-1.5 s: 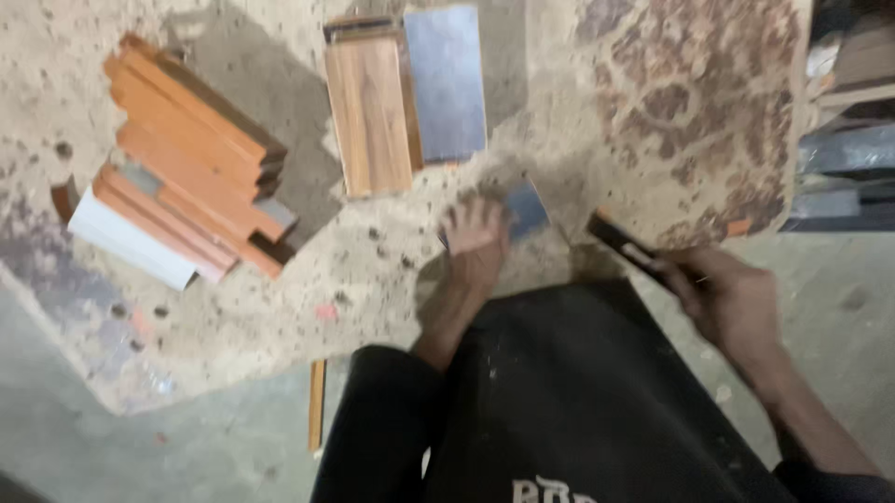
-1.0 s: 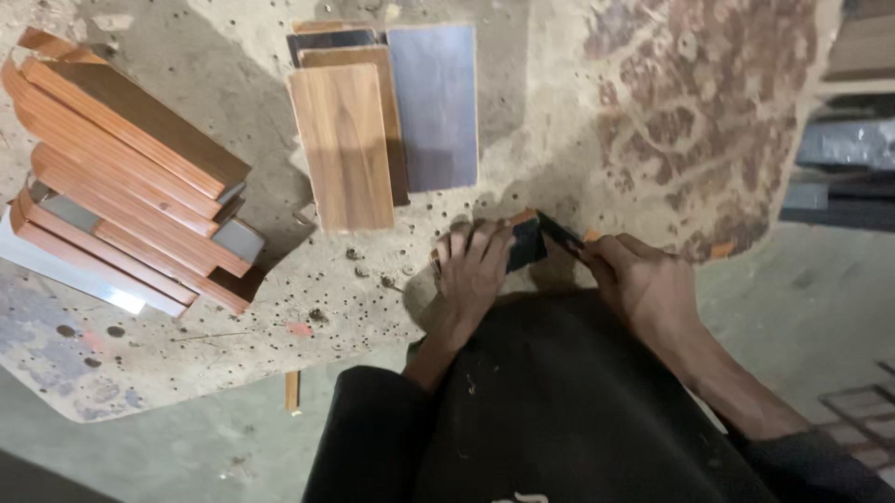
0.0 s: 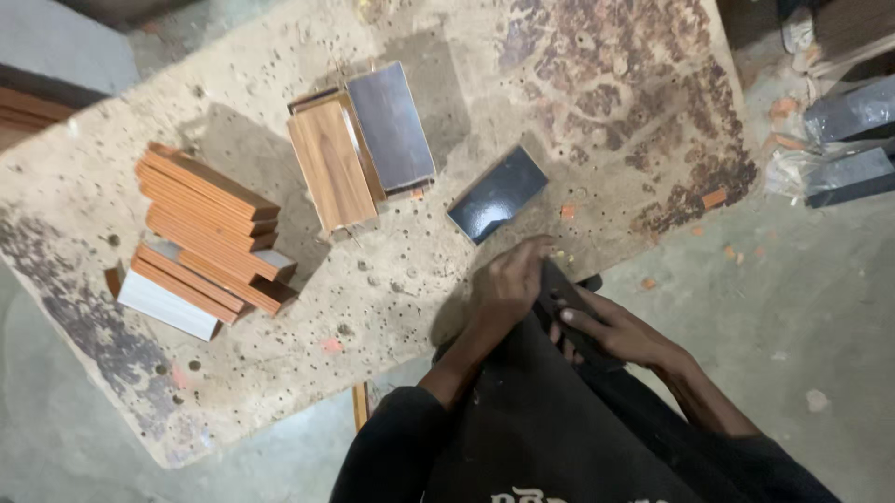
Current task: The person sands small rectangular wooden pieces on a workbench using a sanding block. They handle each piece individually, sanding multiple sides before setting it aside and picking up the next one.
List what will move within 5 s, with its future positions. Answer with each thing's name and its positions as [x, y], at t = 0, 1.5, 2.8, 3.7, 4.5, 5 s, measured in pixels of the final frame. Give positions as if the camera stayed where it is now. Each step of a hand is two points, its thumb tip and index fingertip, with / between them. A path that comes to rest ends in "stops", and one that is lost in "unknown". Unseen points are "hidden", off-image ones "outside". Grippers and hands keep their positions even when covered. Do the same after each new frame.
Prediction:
dark glossy rectangular wooden piece: [496, 194] [504, 103] [518, 175] [512, 166] [486, 183] [479, 189]
flat slotted metal blade: [576, 313] [563, 44] [588, 195] [584, 151] [593, 193] [573, 145]
left hand: [538, 257]/[539, 241] [531, 167]/[502, 115] [499, 139]/[507, 120] [510, 135]/[499, 111] [502, 141]/[502, 126] [511, 165]/[507, 146]
right hand: [578, 315]/[560, 306] [537, 102]/[545, 100] [528, 183]/[547, 153] [534, 167]/[531, 129] [528, 182]/[543, 154] [519, 171]/[515, 138]

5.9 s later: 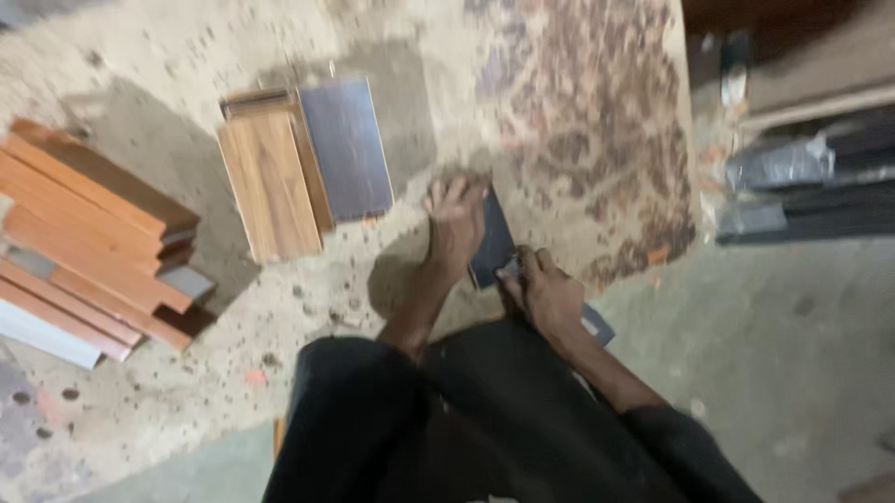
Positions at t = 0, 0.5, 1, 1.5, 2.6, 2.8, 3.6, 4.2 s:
dark glossy rectangular wooden piece: [484, 235] [486, 221] [494, 240] [504, 230] [500, 158] [506, 151] [505, 178] [505, 178]
flat slotted metal blade: [559, 299] [558, 168] [649, 351] [634, 310] [563, 129] [568, 146] [595, 299] [558, 311]
left hand: [476, 192]/[486, 177] [474, 177]/[474, 163] [541, 352]/[544, 340] [520, 271]/[535, 230] [527, 205]/[499, 148] [528, 206]/[502, 147] [564, 314]/[561, 309] [543, 285]/[536, 269]
right hand: [502, 265]/[518, 235] [487, 186]/[486, 152] [637, 296]/[642, 290] [654, 291]/[649, 291] [537, 161]/[544, 157] [532, 181]/[537, 184] [680, 261]/[664, 267] [572, 318]/[571, 288]

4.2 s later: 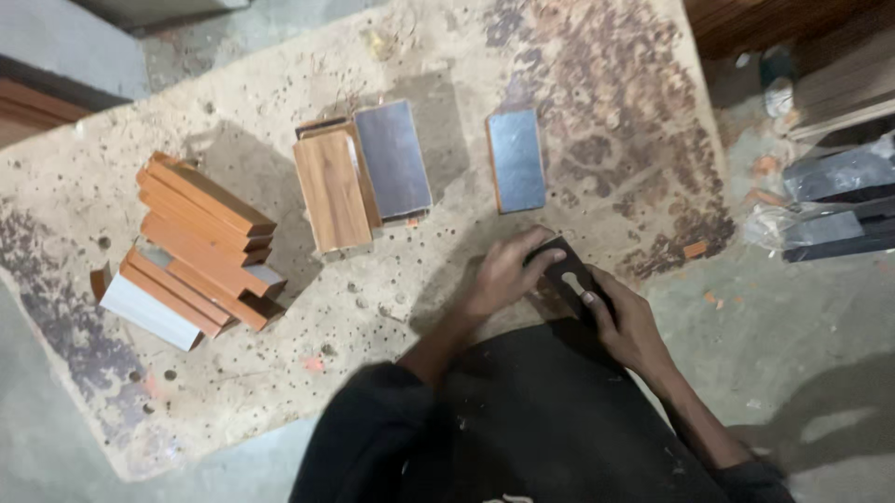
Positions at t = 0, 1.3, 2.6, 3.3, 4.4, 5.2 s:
dark glossy rectangular wooden piece: [516, 162] [509, 167] [516, 207] [507, 173] [510, 198] [500, 180]
flat slotted metal blade: [576, 286] [545, 219] [571, 286] [539, 225] [530, 188] [614, 293]
left hand: [557, 256]/[551, 244] [499, 104]/[506, 97] [523, 164]/[509, 134] [505, 138]/[500, 118] [501, 215]/[482, 197] [534, 215]/[524, 154]
right hand: [593, 296]/[591, 268] [521, 193]/[522, 169] [559, 285]/[554, 252] [527, 244]/[524, 210] [506, 191]/[514, 150] [587, 275]/[609, 253]

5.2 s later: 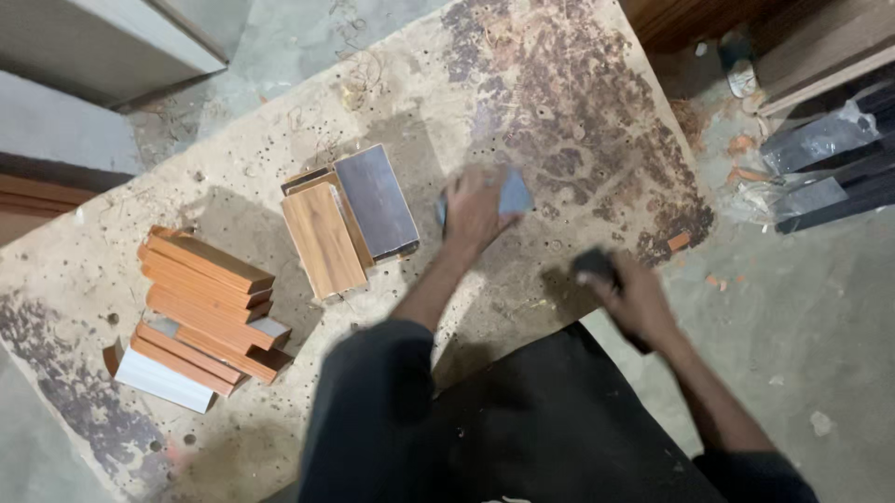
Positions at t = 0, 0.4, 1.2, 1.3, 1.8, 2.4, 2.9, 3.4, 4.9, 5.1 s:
dark glossy rectangular wooden piece: [487, 200] [506, 228] [523, 253] [522, 243] [518, 242] [524, 245] [519, 244] [501, 250] [474, 232] [473, 225]
flat slotted metal blade: [613, 296] [586, 300] [593, 321] [600, 305] [594, 309] [589, 303] [580, 228] [584, 220] [565, 216] [565, 168]
left hand: [524, 229]/[506, 171] [543, 268]/[537, 241] [512, 212]/[510, 197] [512, 207]/[512, 191] [549, 285]/[545, 285] [511, 206]/[510, 189] [512, 213]/[517, 197] [519, 225]/[519, 186] [503, 213]/[506, 200] [504, 208]/[500, 202]
right hand: [582, 282]/[602, 257] [560, 305]/[571, 255] [537, 283]/[561, 263] [535, 282]/[558, 263] [547, 305]/[573, 259] [536, 271]/[559, 249] [519, 224]/[529, 192] [525, 232]/[525, 196] [512, 224]/[518, 194] [518, 214]/[501, 178]

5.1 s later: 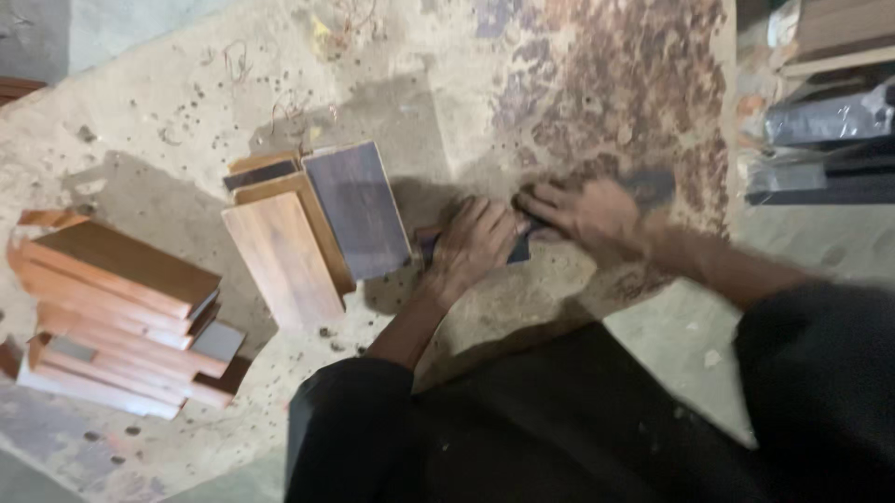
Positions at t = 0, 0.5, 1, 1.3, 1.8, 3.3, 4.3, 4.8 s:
dark glossy rectangular wooden piece: [473, 243] [497, 261] [491, 231] [488, 249] [492, 239] [368, 244] stops
flat slotted metal blade: [598, 200] [573, 315] [565, 289] [564, 294] [610, 159] [521, 346] [524, 323] [618, 251]
white rectangular wooden piece: [77, 388] [77, 388] [77, 388] [77, 388] [77, 388] [51, 383] [455, 330] [461, 331]
left hand: [514, 234]/[510, 226] [523, 229]/[502, 201] [498, 197]/[492, 179] [488, 188]/[496, 172] [499, 231]/[515, 196] [99, 359]/[47, 406] [459, 312]/[454, 305] [469, 327]/[463, 291]
right hand: [531, 245]/[514, 194] [516, 290]/[541, 259] [505, 265]/[527, 239] [504, 249]/[517, 215] [587, 164]/[608, 137] [513, 357]/[519, 322] [534, 321]/[522, 307] [624, 265]/[624, 252]

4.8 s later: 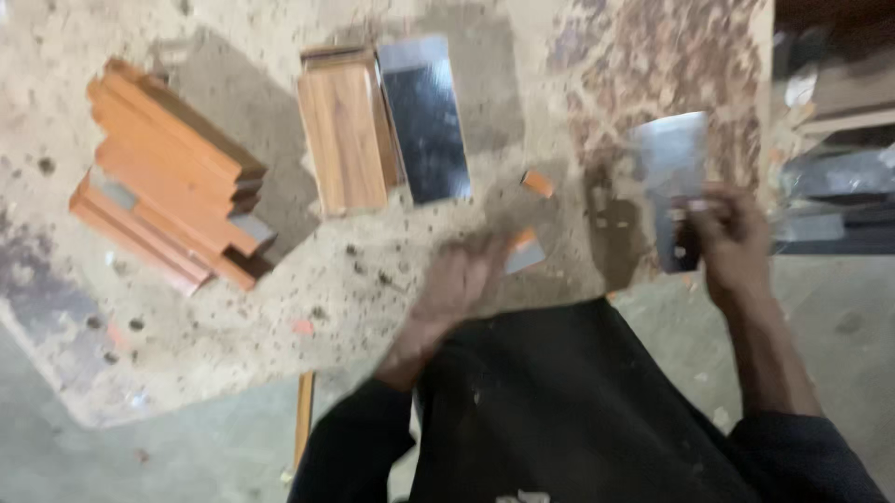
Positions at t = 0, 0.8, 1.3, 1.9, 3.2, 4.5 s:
flat slotted metal blade: [674, 191] [685, 227] [655, 73] [639, 169] [629, 202] [613, 201]
white rectangular wooden piece: [496, 261] [579, 184] [571, 158] [580, 129] [557, 196] [512, 204]
left hand: [505, 259]/[506, 221] [567, 240]/[558, 181] [582, 223]/[561, 155] [581, 209]/[574, 142] [550, 156]/[554, 136] [539, 168]/[548, 150]
right hand: [678, 205]/[679, 193] [712, 213]/[717, 204] [612, 129]/[616, 124] [611, 207]/[617, 200] [556, 176]/[578, 141] [550, 182]/[570, 152]

